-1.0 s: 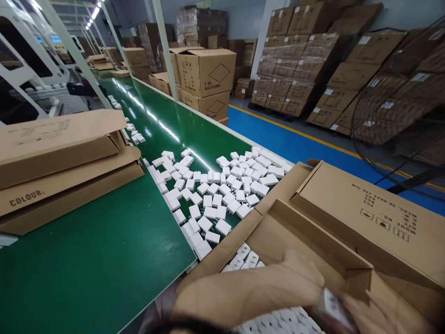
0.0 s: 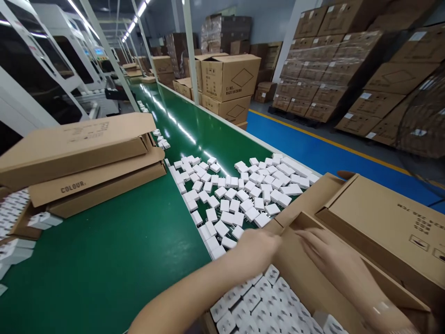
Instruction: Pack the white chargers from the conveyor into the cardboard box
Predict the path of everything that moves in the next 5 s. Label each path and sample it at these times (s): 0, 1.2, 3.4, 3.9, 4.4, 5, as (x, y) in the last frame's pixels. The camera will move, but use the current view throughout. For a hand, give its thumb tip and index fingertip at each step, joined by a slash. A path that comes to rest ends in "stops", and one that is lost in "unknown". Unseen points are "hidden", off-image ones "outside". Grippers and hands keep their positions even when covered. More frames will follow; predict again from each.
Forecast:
left hand: (262, 259)/(274, 258) (234, 231)/(243, 224) (256, 305)/(264, 280) (303, 295)/(309, 286) (269, 250)/(280, 252) (241, 251)/(246, 241)
right hand: (305, 245)/(295, 241) (268, 221)/(266, 214) unknown

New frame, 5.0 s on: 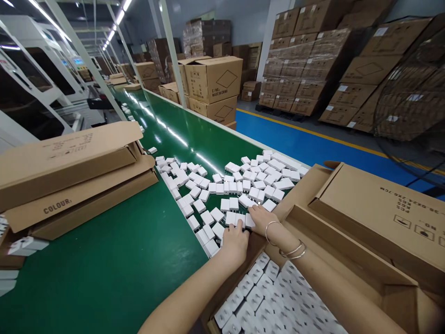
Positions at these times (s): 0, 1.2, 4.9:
white USB charger: (250, 221) (282, 253) hidden
right hand: (246, 224)/(246, 217) (279, 267)/(276, 251) unknown

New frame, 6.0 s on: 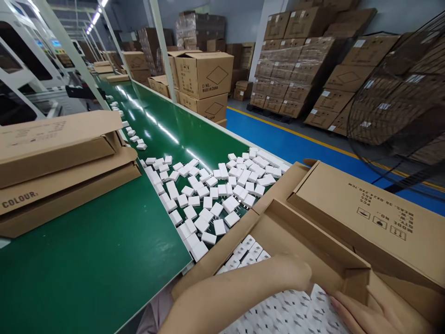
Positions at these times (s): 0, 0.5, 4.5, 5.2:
pair of white USB chargers: (317, 300) (298, 279) hidden hidden

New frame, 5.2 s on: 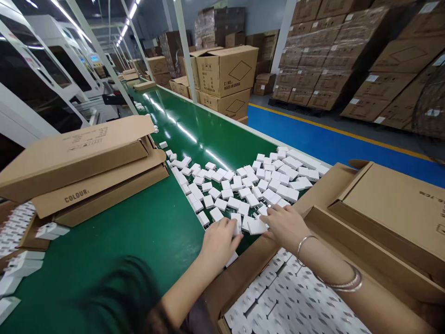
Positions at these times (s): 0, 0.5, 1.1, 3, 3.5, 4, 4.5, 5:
white USB charger: (236, 223) (220, 209) (229, 232) (303, 238) hidden hidden hidden hidden
white USB charger: (257, 225) (246, 214) (259, 233) (319, 243) (310, 248) (301, 253) (295, 245) hidden
left hand: (238, 237)/(236, 228) (234, 214)/(230, 216) (232, 224)/(230, 236) (307, 254)/(309, 238) (295, 241)/(303, 249) (231, 231)/(244, 236) (222, 232)/(233, 237) (241, 230)/(248, 230)
right hand: (264, 235)/(264, 227) (244, 231)/(244, 229) (270, 234)/(258, 233) (315, 257)/(316, 250) (298, 255)/(302, 260) (301, 252)/(294, 252) (308, 248)/(312, 262) (263, 220)/(266, 222)

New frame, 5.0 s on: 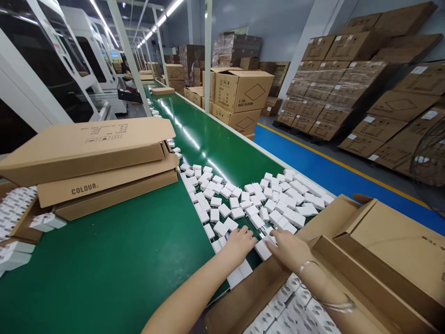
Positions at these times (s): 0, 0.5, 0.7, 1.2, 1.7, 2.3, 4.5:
pair of white USB chargers: hidden (267, 256) (264, 253) (246, 249) (246, 249) (256, 298) hidden
pair of white USB chargers: (271, 240) (290, 232) (289, 230) (272, 232) (274, 236) (287, 299) hidden
left hand: (245, 248)/(253, 249) (261, 257)/(267, 258) (255, 254)/(263, 256) (241, 255)/(250, 246) (240, 255)/(251, 245) (264, 317)/(261, 288) (250, 263)/(258, 260)
right hand: (269, 240)/(271, 243) (291, 228)/(291, 229) (288, 230)/(283, 223) (273, 240)/(270, 243) (271, 240)/(280, 244) (278, 308)/(270, 283) (259, 242)/(266, 239)

